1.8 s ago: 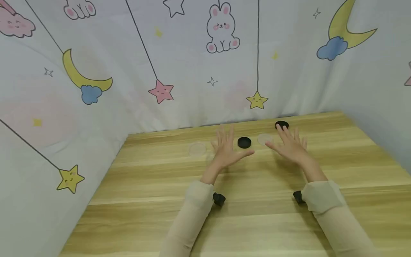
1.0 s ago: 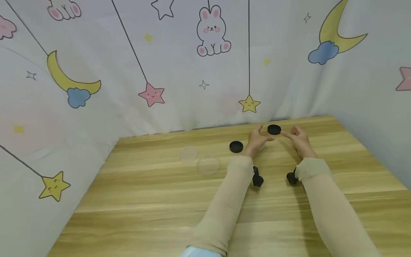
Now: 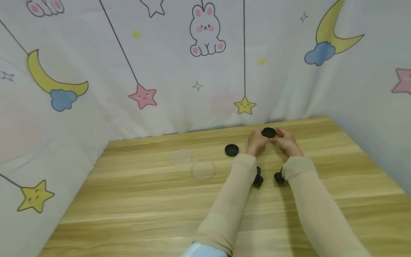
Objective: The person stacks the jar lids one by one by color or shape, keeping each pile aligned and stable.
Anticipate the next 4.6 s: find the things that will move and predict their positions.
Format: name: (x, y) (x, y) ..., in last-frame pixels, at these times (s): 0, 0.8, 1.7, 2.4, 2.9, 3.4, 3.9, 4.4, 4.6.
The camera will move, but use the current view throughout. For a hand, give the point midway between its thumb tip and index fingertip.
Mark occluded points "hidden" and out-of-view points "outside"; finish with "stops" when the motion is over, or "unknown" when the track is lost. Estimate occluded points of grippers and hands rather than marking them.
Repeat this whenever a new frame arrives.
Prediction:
black jar lid: (269, 132) (266, 110) (219, 163) (226, 174) (234, 173) (229, 179) (225, 180) stops
left hand: (262, 132) (255, 110) (212, 163) (219, 174) (227, 174) (222, 180) (217, 180) stops
right hand: (269, 132) (267, 111) (221, 162) (225, 169) (231, 172) (227, 178) stops

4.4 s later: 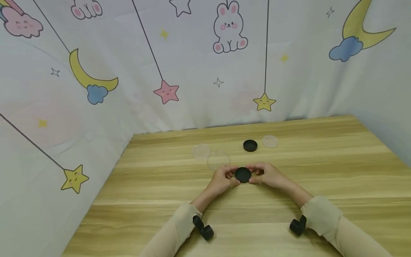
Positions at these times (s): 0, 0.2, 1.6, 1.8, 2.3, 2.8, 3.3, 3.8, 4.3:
black jar lid: (250, 146) (250, 146) (251, 145) (251, 146) (249, 139) (247, 146) (243, 165) (243, 166) (243, 171)
left hand: (235, 174) (235, 173) (243, 143) (243, 144) (240, 139) (238, 145) (236, 164) (235, 164) (236, 170)
right hand: (243, 172) (244, 170) (251, 144) (251, 144) (249, 139) (247, 146) (244, 162) (244, 164) (244, 168)

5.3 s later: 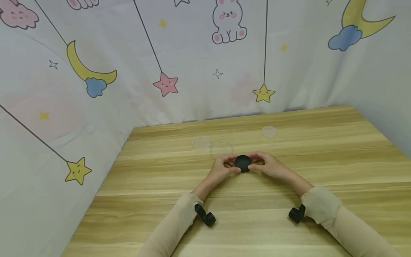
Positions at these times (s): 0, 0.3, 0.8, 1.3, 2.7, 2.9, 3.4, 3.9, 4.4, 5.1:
large clear lid: (222, 150) (222, 150) (222, 150) (219, 151) (228, 138) (237, 138) (262, 142) (278, 154) (282, 162) (282, 165)
left hand: (235, 162) (235, 161) (220, 145) (207, 151) (217, 138) (225, 137) (246, 145) (261, 156) (267, 166) (268, 167)
right hand: (243, 160) (244, 158) (242, 144) (228, 142) (235, 134) (243, 133) (267, 137) (282, 147) (287, 155) (287, 160)

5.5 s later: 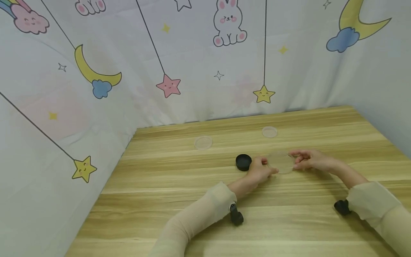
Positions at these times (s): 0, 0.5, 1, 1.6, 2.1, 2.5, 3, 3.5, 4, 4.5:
medium translucent lid: (204, 143) (204, 143) (204, 143) (204, 143) (204, 143) (204, 143) (201, 143) (201, 143) (202, 137) (209, 122)
left hand: (268, 164) (255, 155) (202, 136) (181, 138) (188, 140) (192, 144) (194, 145) (195, 145) (195, 138) (202, 125)
right hand: (287, 158) (285, 137) (248, 122) (216, 126) (205, 136) (205, 142) (204, 143) (203, 143) (204, 136) (212, 120)

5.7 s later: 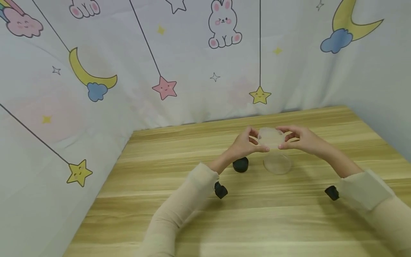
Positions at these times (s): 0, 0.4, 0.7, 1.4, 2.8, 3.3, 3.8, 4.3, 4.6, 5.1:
medium translucent lid: (271, 138) (278, 151) (278, 156) (277, 160) stops
left hand: (258, 142) (266, 153) (267, 158) (267, 163) (266, 160) (257, 138) (258, 131) (261, 134) stops
right hand: (272, 136) (278, 149) (278, 154) (277, 159) (278, 158) (279, 139) (268, 129) (266, 135) stops

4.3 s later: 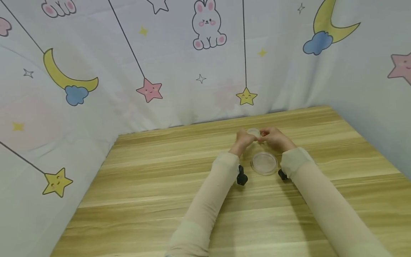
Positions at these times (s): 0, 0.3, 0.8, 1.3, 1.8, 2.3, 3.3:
small translucent lid: (254, 133) (253, 133) (254, 134) (258, 130) (262, 137) (264, 147) (264, 161)
left hand: (248, 135) (248, 136) (248, 137) (250, 132) (254, 140) (254, 149) (255, 163)
right hand: (253, 136) (254, 136) (254, 134) (259, 130) (264, 138) (265, 145) (263, 160)

